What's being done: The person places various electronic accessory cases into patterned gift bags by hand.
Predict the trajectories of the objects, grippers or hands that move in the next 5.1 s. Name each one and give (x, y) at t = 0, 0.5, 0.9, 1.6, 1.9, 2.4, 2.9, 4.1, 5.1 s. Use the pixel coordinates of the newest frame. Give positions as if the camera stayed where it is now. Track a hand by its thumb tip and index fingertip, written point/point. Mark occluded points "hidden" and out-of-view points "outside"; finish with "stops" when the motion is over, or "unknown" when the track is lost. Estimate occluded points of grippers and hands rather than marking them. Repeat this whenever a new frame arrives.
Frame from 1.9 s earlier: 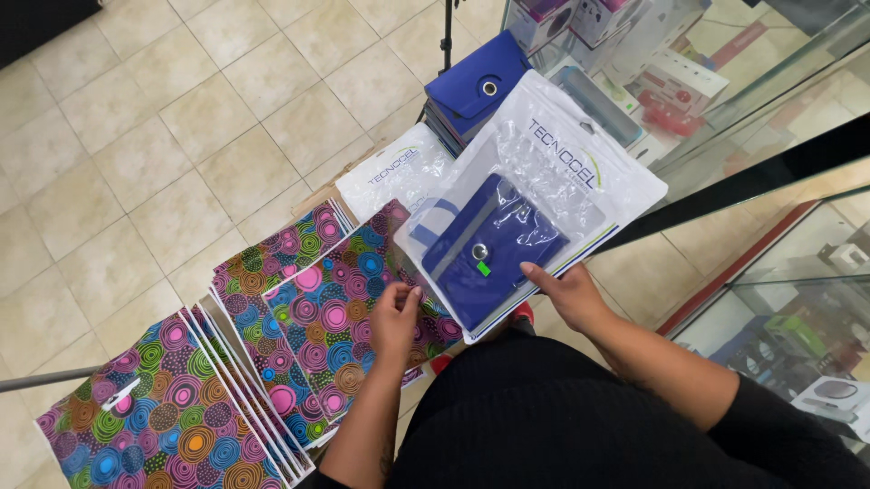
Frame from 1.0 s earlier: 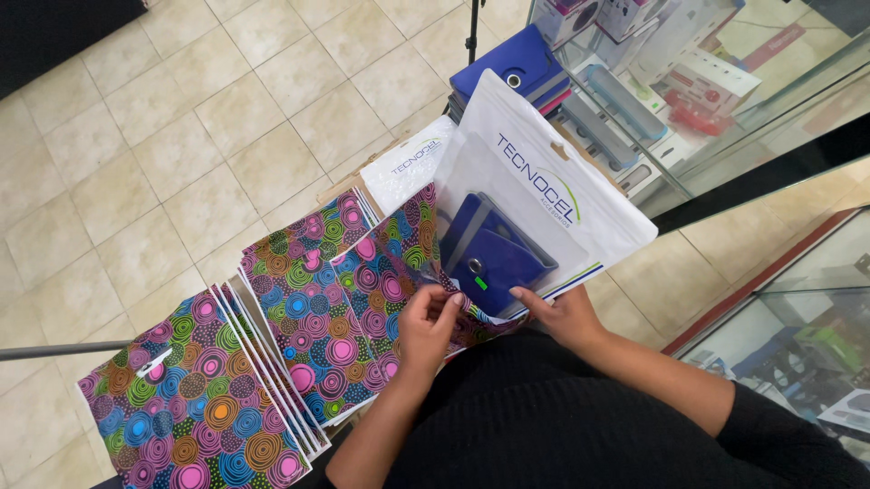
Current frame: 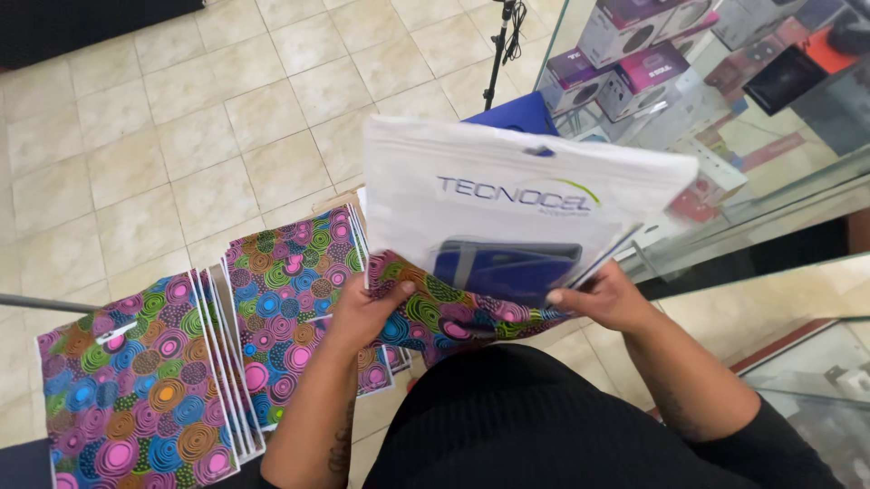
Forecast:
white Tecnocel pouch with blue case inside: (519, 224) (413, 226) (458, 298) hidden hidden hidden hidden hidden hidden
patterned gift bag: (455, 315) (456, 307) (466, 320) (367, 372) (216, 455) (156, 397) (155, 407) (141, 398) (141, 398)
white Tecnocel pouch: (415, 223) (415, 223) (415, 223) (415, 223) (415, 223) (415, 223) (415, 223) (415, 223) (424, 277)
left hand: (416, 296)/(414, 284) (391, 325)/(371, 307) (392, 376)/(378, 370) (224, 465)/(217, 470) outside outside (181, 371)/(144, 360) (307, 388)/(303, 369) (374, 305)/(369, 295)
right hand: (546, 296)/(533, 264) (539, 251)/(539, 249) (545, 242)/(546, 233) (432, 314)/(431, 307) (308, 373)/(307, 366) (296, 351)/(290, 333) (416, 352)/(419, 338) (510, 254)/(512, 243) (467, 257)/(460, 227)

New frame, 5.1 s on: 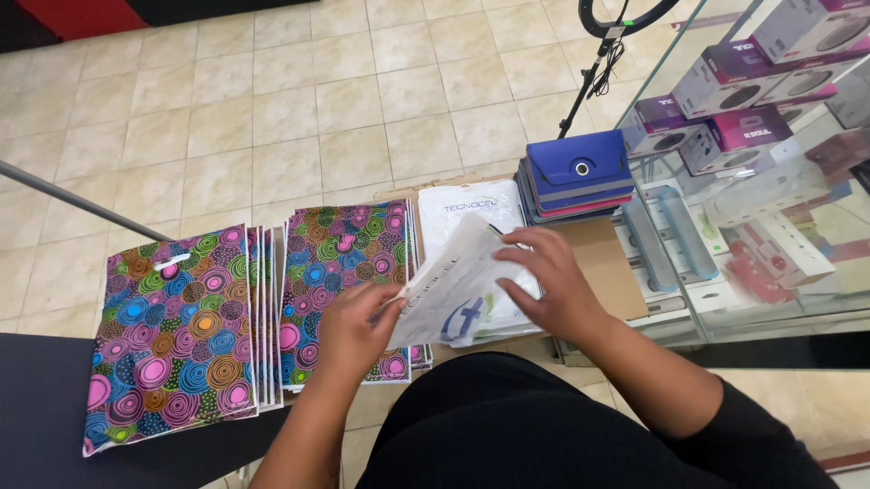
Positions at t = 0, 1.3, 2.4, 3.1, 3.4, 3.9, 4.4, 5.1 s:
white Tecnocel pouch: (455, 288) (377, 325) hidden (424, 397) (428, 369) (424, 384) (401, 383) (413, 380)
blue tablet case: (578, 164) (578, 164) (578, 164) (573, 198) (572, 186) (471, 350) (384, 410) (383, 399)
left hand: (403, 302)/(401, 291) (345, 328)/(347, 326) unknown
right hand: (502, 278)/(502, 248) (344, 356)/(356, 354) (587, 197)/(591, 200) (602, 217)/(603, 216) (604, 221)/(612, 202) (553, 335)/(537, 279) (470, 368)/(456, 347) (474, 376)/(471, 367)

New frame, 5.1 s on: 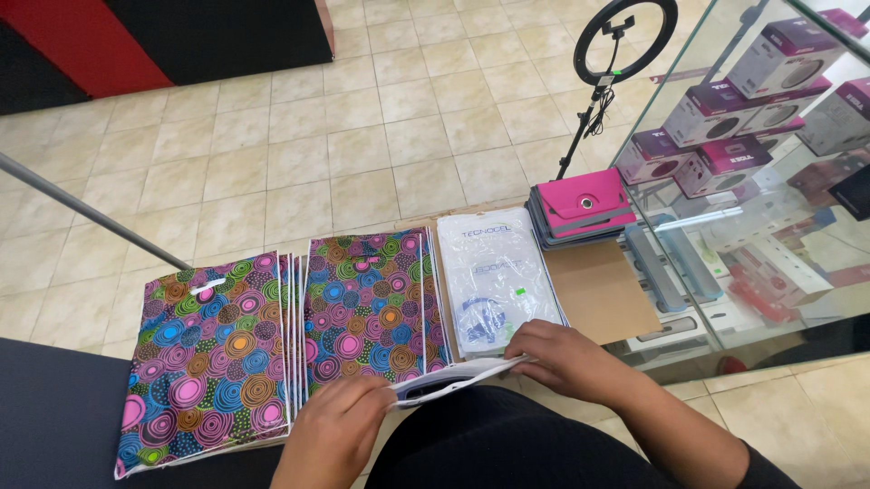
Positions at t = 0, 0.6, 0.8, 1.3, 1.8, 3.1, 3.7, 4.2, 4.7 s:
white Tecnocel pouch: (453, 379) (466, 366) (468, 370) (474, 371) (478, 374) (458, 409) (417, 417) (395, 422) (397, 398)
blue tablet case: (432, 388) (451, 373) (455, 375) hidden hidden hidden hidden hidden hidden
left hand: (385, 406)/(391, 395) (415, 394)/(419, 388) (420, 393)/(423, 387) (442, 395)/(444, 387) (451, 391)/(454, 385) (449, 423)/(455, 392) (425, 429)/(414, 407) (403, 426)/(386, 423) (369, 417)/(354, 414)
right hand: (514, 370)/(510, 362) (515, 352)/(517, 349) (512, 355)/(511, 351) (501, 363)/(503, 357) (486, 381)/(485, 366) (470, 408)/(471, 404) (429, 419)/(432, 415) (395, 420)/(401, 417) (437, 402)/(440, 392)

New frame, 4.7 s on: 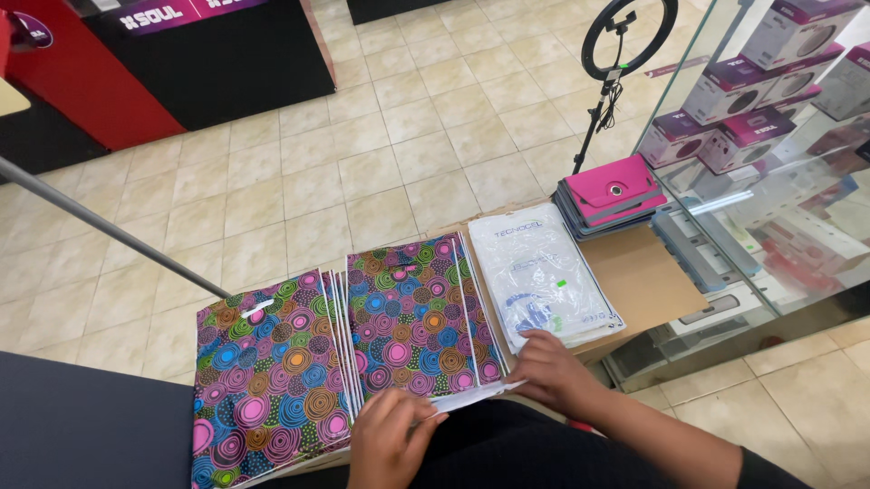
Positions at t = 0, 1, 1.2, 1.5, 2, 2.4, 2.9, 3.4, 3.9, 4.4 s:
patterned gift bag: (411, 319) (411, 319) (411, 319) (407, 321) (479, 310) (498, 326) (495, 330) (487, 336) (493, 335) (512, 325)
white Tecnocel pouch: (469, 397) (566, 297) (635, 283) (661, 295) (655, 270) (665, 264) (706, 252) (717, 251) (705, 234) (664, 229)
blue tablet case: hidden (577, 330) (634, 323) (668, 326) (667, 302) (672, 299) (698, 295) (706, 296) (683, 279) (646, 272)
left hand: (447, 417)/(430, 416) (448, 303)/(447, 299) (457, 340)/(443, 324) (442, 371)/(435, 348) (503, 363)/(515, 344) (494, 384)/(482, 382) (556, 307)/(533, 307) (533, 287)/(522, 305) (530, 297)/(515, 303) (541, 291)/(536, 296)
right hand: (508, 398)/(508, 388) (595, 333)/(595, 316) (654, 313)/(655, 306) (686, 314)/(692, 312) (684, 294)/(689, 290) (690, 291)/(691, 285) (710, 295)/(721, 297) (719, 295)/(730, 296) (709, 278)/(713, 283) (673, 273)/(675, 266)

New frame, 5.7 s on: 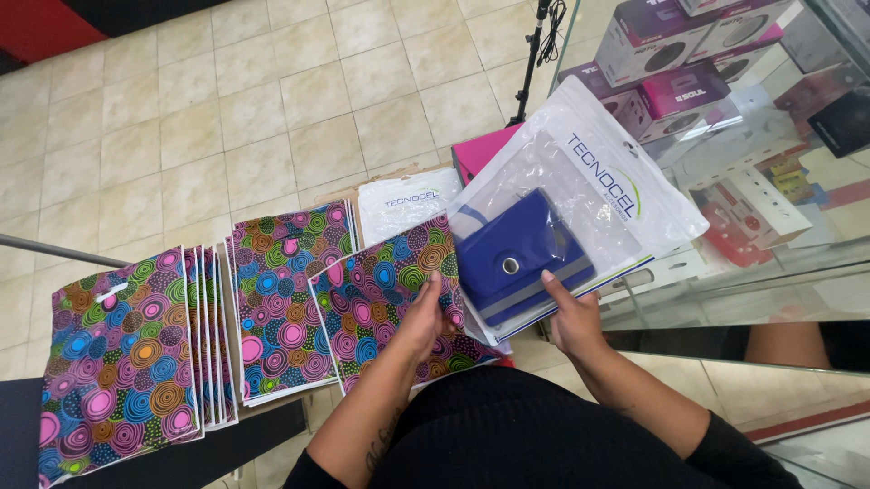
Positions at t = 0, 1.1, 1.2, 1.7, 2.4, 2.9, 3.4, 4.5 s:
patterned gift bag: (401, 310) (451, 326) (432, 329) (413, 369) (400, 379) (391, 379) (404, 366) (388, 352)
white Tecnocel pouch: (564, 211) (553, 235) (543, 240) (500, 275) (459, 289) (411, 286) (422, 318) hidden
blue tablet case: (519, 258) (521, 282) (518, 295) (488, 310) (465, 323) (443, 321) hidden hidden
left hand: (436, 275)/(432, 281) (417, 297)/(418, 277) (408, 292)/(392, 244) (395, 349)/(392, 321) (360, 347)/(367, 344) (335, 358)/(339, 329) (326, 371)/(331, 340) (278, 370)/(274, 356)
right hand: (543, 276)/(557, 256) (542, 304)/(548, 274) (543, 306)/(544, 274) (521, 317)/(517, 284) (504, 350)/(507, 305) (509, 341)/(506, 324) (510, 326)/(512, 305) (494, 308)/(494, 307)

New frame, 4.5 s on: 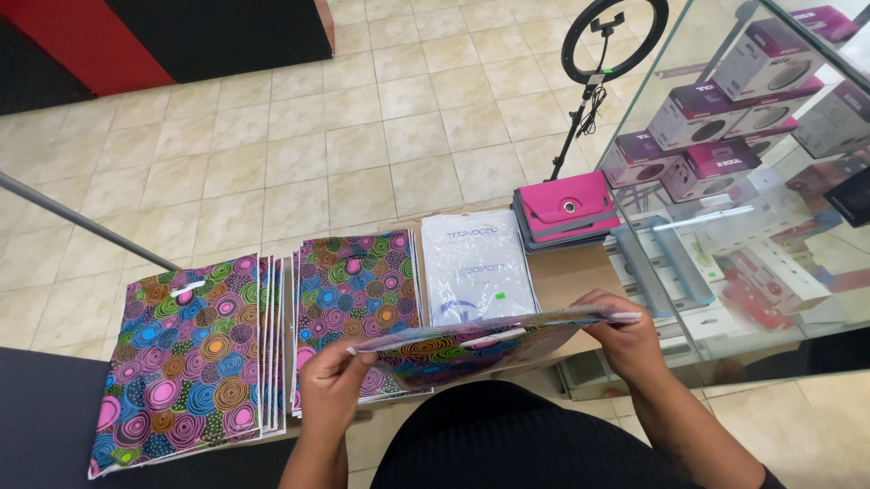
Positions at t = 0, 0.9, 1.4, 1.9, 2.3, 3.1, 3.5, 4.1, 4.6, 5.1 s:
patterned gift bag: (483, 346) (477, 334) (388, 340) (366, 290) (203, 334) (168, 367) stops
white Tecnocel pouch: (477, 269) (477, 269) (477, 269) (477, 269) (477, 269) (477, 269) (477, 269) (477, 269) (481, 290) (451, 302)
left hand: (375, 356)/(374, 343) (305, 380)/(308, 372) (386, 423)/(391, 412) (324, 385)/(329, 366) (222, 417)/(215, 413) outside (296, 456)/(277, 454) (316, 444)/(305, 447) (325, 444)/(322, 446) (331, 399)/(324, 396)
right hand: (576, 317)/(575, 317) (558, 277)/(553, 277) (457, 269)/(456, 274) (484, 236)/(471, 224) (516, 247)/(508, 254) (510, 299)/(503, 297) (514, 323)/(519, 316) (523, 342)/(544, 298) (530, 318)/(537, 299) (521, 324)/(518, 305)

